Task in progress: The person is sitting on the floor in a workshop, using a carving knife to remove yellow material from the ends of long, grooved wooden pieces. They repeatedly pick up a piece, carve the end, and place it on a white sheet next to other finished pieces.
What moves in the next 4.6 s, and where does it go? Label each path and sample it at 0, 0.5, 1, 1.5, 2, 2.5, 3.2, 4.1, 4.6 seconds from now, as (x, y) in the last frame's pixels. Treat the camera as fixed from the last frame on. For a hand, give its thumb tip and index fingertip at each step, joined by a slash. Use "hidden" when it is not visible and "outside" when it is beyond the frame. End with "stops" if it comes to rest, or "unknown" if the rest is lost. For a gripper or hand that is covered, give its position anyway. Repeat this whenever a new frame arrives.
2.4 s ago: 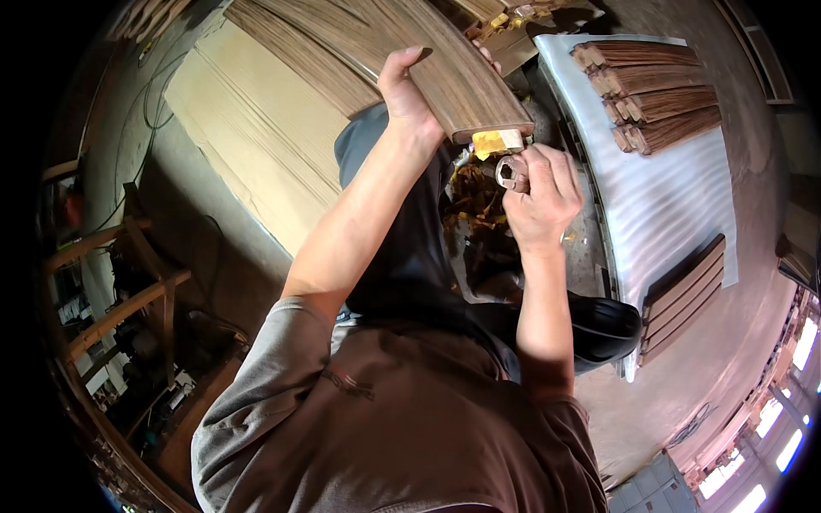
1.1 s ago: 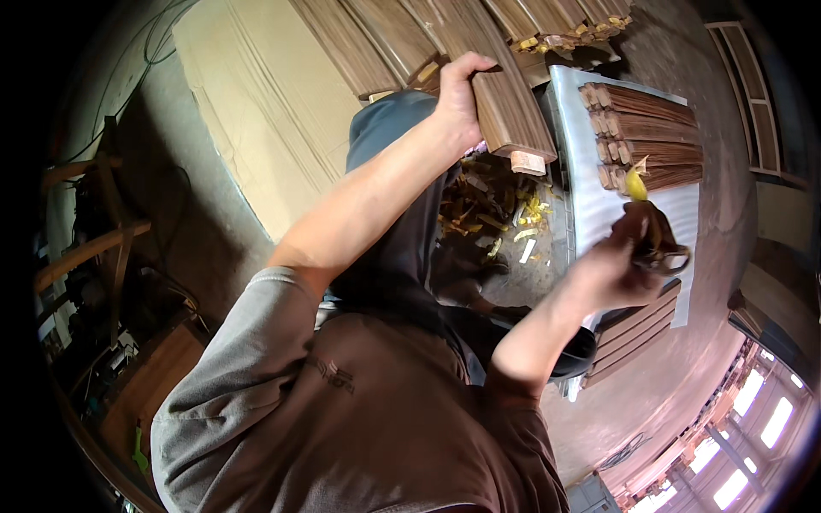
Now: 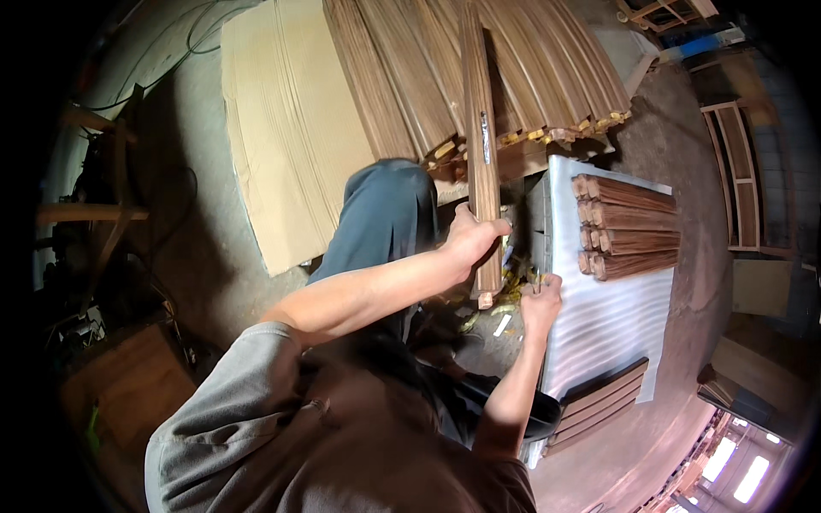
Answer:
metal carving knife with ring handle: (538, 282) (557, 223) (558, 193) (529, 162) (510, 161) (548, 155) (539, 249) (518, 277) (539, 307)
long curved grooved wooden piece: (480, 135) (471, 159) (473, 163) (474, 160) (472, 163) (471, 166) (474, 165) (489, 160) (596, 66)
crumpled white paper strip: (485, 139) (480, 175) (480, 176) (481, 176) (477, 176) (482, 178) (531, 204) hidden hidden
left hand: (503, 226)/(476, 212) (483, 256)/(456, 230) (484, 258)/(457, 231) (483, 259)/(455, 232) (483, 257)/(458, 231) (485, 257)/(462, 229) (487, 252)/(462, 231) (442, 81)/(427, 91) (617, 95)/(612, 81)
right hand: (527, 281)/(535, 283) (542, 219)/(543, 225) (538, 185)/(534, 188) (538, 142)/(522, 146) (495, 145)/(494, 149) (526, 138)/(520, 149) (521, 256)/(523, 251) (489, 290)/(487, 279) (522, 304)/(541, 291)

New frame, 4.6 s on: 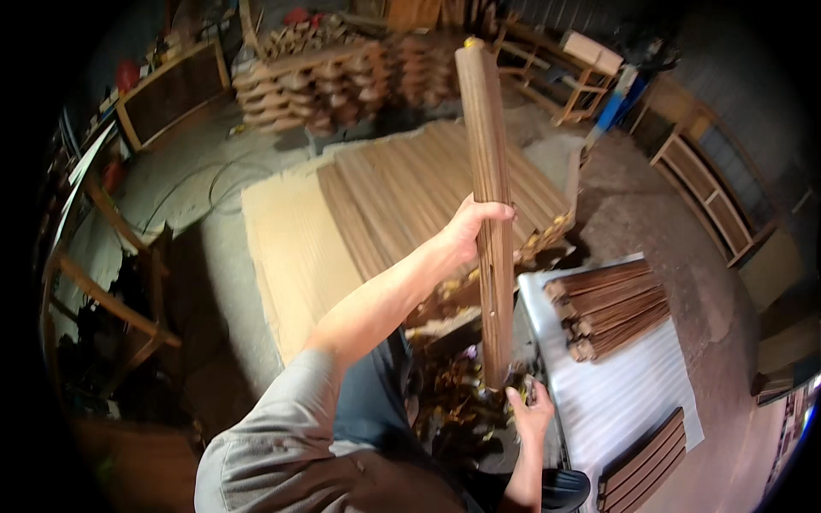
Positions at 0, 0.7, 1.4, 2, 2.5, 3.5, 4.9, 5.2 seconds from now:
metal carving knife with ring handle: (530, 390) (636, 392) (543, 367) (507, 364) (500, 369) (523, 411) (477, 367) (483, 348)
long curved grooved wooden piece: (491, 199) (540, 299) (448, 285) (438, 289) (444, 295) (437, 286) (430, 281) (441, 282)
yellow tape strip: (472, 44) (626, 360) (512, 369) (486, 362) (484, 360) (481, 378) hidden hidden
left hand: (506, 212)/(508, 202) (493, 288)/(534, 258) (436, 274)/(467, 268) (424, 274)/(448, 258) (473, 326)/(471, 329) (470, 321)/(465, 321) (440, 323)/(445, 321) (431, 273)/(434, 277)
right hand: (513, 391)/(529, 378) (619, 377)/(623, 373) (519, 360)/(522, 361) (493, 363)/(495, 365) (485, 370)/(486, 370) (518, 389)/(518, 385) (475, 354)/(467, 362) (464, 335)/(460, 340)

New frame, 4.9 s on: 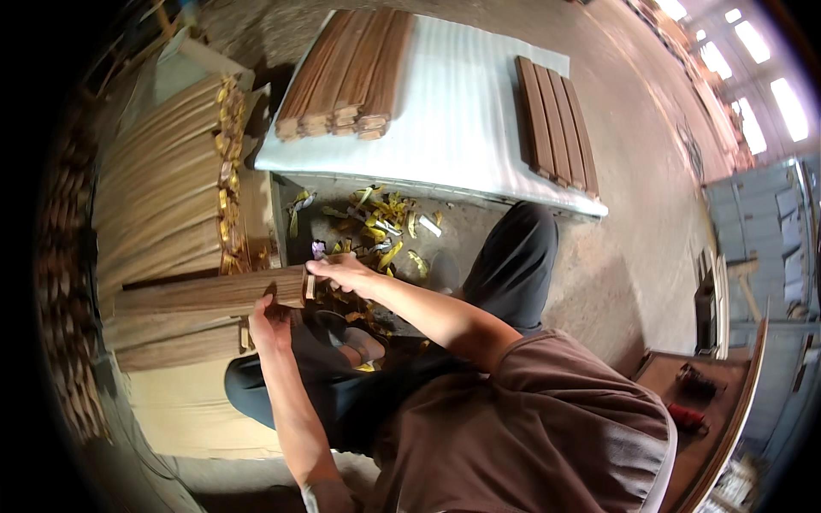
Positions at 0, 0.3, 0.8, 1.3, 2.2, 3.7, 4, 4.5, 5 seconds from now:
metal carving knife with ring handle: (328, 267) (304, 261) (376, 227) (508, 174) (534, 145) (456, 121) (415, 186) (437, 194) (434, 207)
long curved grooved wooden piece: (218, 295) (215, 291) (131, 249) (263, 126) (523, 118) hidden hidden hidden hidden
long curved grooved wooden piece: (180, 355) (180, 355) (180, 355) (180, 355) (180, 355) (180, 355) (180, 355) (174, 384) (183, 376)
left hand: (266, 294)/(267, 285) (204, 301)/(215, 286) (179, 257)/(149, 248) (203, 165)/(228, 89) (358, 199)/(360, 169) (203, 354)/(193, 350) (257, 400)/(255, 400) (230, 326)/(238, 336) (231, 337)/(236, 340)
right hand: (311, 267)/(320, 274) (280, 283)/(286, 287) (373, 256)/(368, 252) (499, 169)/(492, 124) (523, 142)/(536, 144) (444, 100)/(440, 117) (395, 170)/(400, 188) (422, 177)/(424, 193) (416, 196)/(423, 207)

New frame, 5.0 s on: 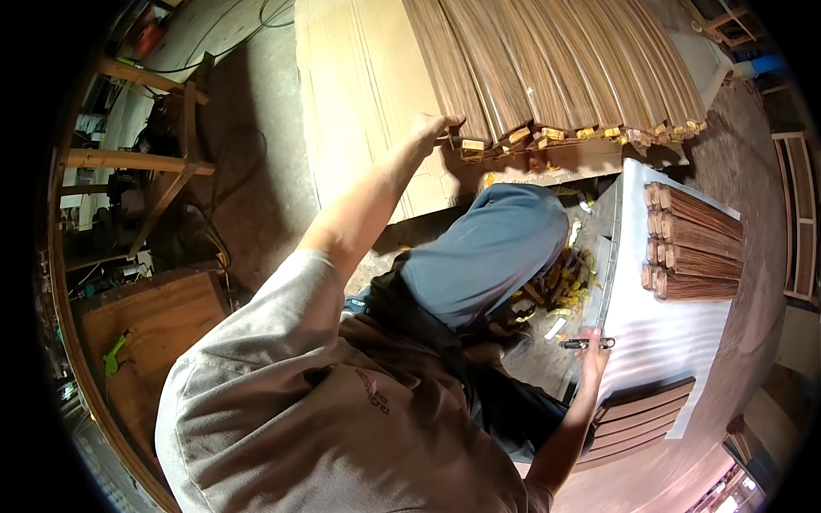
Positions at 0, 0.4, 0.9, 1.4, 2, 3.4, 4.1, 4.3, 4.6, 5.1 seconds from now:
metal carving knife with ring handle: (586, 344) (585, 351) (593, 342) (583, 324) hidden (581, 239) (610, 247) (614, 244) (606, 243) (588, 248)
long curved grooved wooden piece: (445, 67) (437, 72) (425, 47) (468, 31) (472, 10) (553, 96) (570, 109) stops
yellow tape strip: (472, 145) (450, 178) (449, 129) (455, 141) (453, 108) (576, 199) (578, 214) (576, 213) stops
left hand: (460, 119)/(455, 123) (435, 148)/(434, 145) (438, 91)/(458, 83) (452, 87)/(486, 69) (446, 61)/(479, 53) (570, 125)/(577, 141) (583, 151)/(585, 149) (582, 147)/(586, 151) (583, 143)/(586, 148) (574, 137)/(585, 149)
right hand: (599, 328)/(585, 332) (594, 335)/(581, 339) (606, 330)/(591, 335) (593, 309)/(571, 315) (556, 213)/(559, 208) (571, 215)/(587, 215) (589, 218)/(595, 219) (588, 217)/(594, 219) (582, 220)/(582, 222) (569, 226)/(571, 228)

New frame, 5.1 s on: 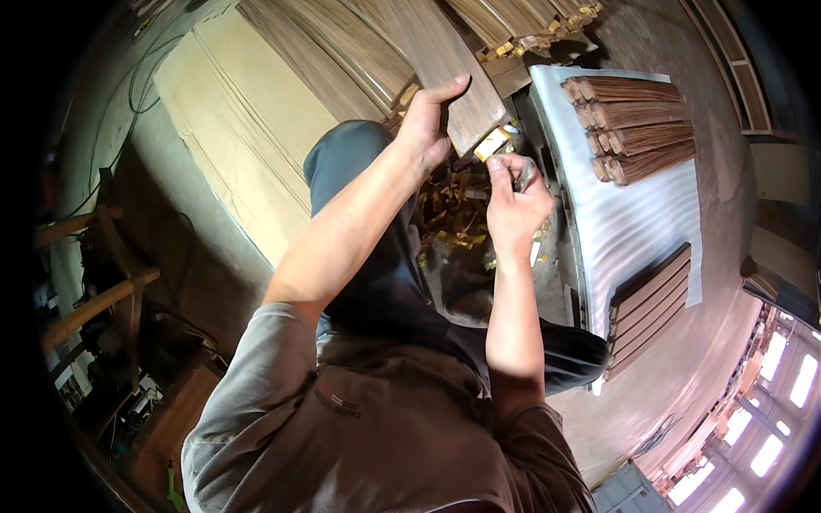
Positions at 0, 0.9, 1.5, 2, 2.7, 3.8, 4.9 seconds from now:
metal carving knife with ring handle: (523, 177) (482, 159) (514, 159) (481, 166) (559, 176) (484, 169) (534, 138)
long curved grooved wooden piece: (439, 54) (416, 40) (428, 46) (424, 45) (405, 57) (407, 47) (414, 51)
yellow tape strip: (491, 145) (461, 131) (471, 133) (470, 139) (467, 141) (466, 133) (473, 139)
left hand: (462, 74)/(480, 80) (393, 52)/(451, 68) (417, 46)/(459, 58) (434, 58)/(455, 69) (399, 55)/(459, 63) (396, 51)/(453, 54) (399, 58)/(456, 51)
right hand: (494, 164)/(498, 165) (475, 148)/(484, 146) (490, 147)/(495, 146) (480, 156)/(488, 154) (586, 168)/(564, 156) (480, 154)/(487, 135) (506, 131)/(507, 138)

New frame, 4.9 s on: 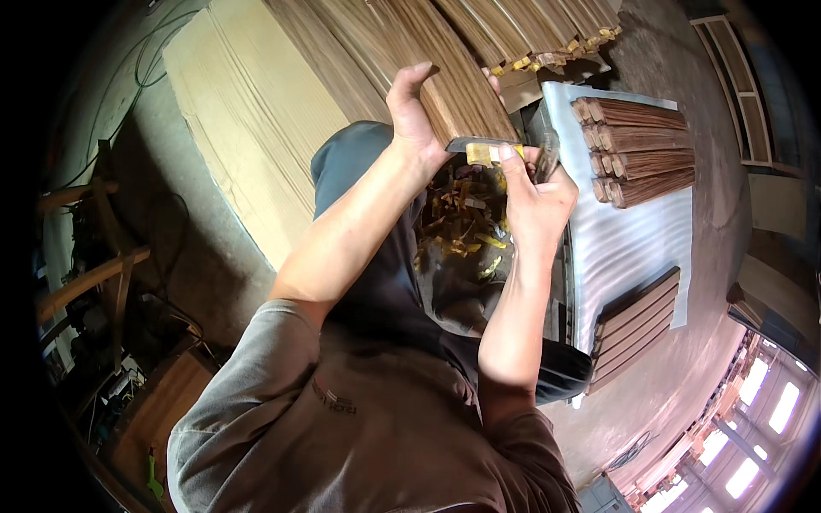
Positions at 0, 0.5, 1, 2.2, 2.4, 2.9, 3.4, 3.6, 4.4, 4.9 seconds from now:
metal carving knife with ring handle: (545, 159) (481, 197) (527, 208) (518, 174) (465, 202) (534, 195) (511, 181) (536, 310) (557, 206) (615, 237)
long curved grooved wooden piece: (436, 58) (446, 53) (449, 58) (445, 58) (439, 55) (429, 29) (437, 33) (435, 96) (507, 164) (509, 161)
yellow tape strip: (485, 154) (436, 202) (489, 205) hidden hidden hidden hidden hidden hidden hidden
crumpled pinkish white paper strip: hidden hidden hidden hidden (404, 11) (417, 6) (426, 9) (442, 106) (521, 207) (535, 236)
left hand: (421, 64)/(477, 63) (417, 53)/(486, 43) (441, 57)/(488, 66) (458, 67)/(489, 77) (466, 64)/(484, 76) (480, 73)/(482, 83) (427, 39)/(465, 61) (408, 33)/(453, 54) (528, 121)/(518, 114) (533, 122)/(520, 106)
right hand: (519, 150)/(518, 157) (460, 196)/(455, 201) (516, 197)/(517, 197) (493, 156)/(497, 154) (471, 194)/(471, 189) (522, 193)/(537, 179) (491, 177)/(522, 158) (529, 290)/(545, 280) (547, 175)/(544, 177) (602, 204)/(585, 213)

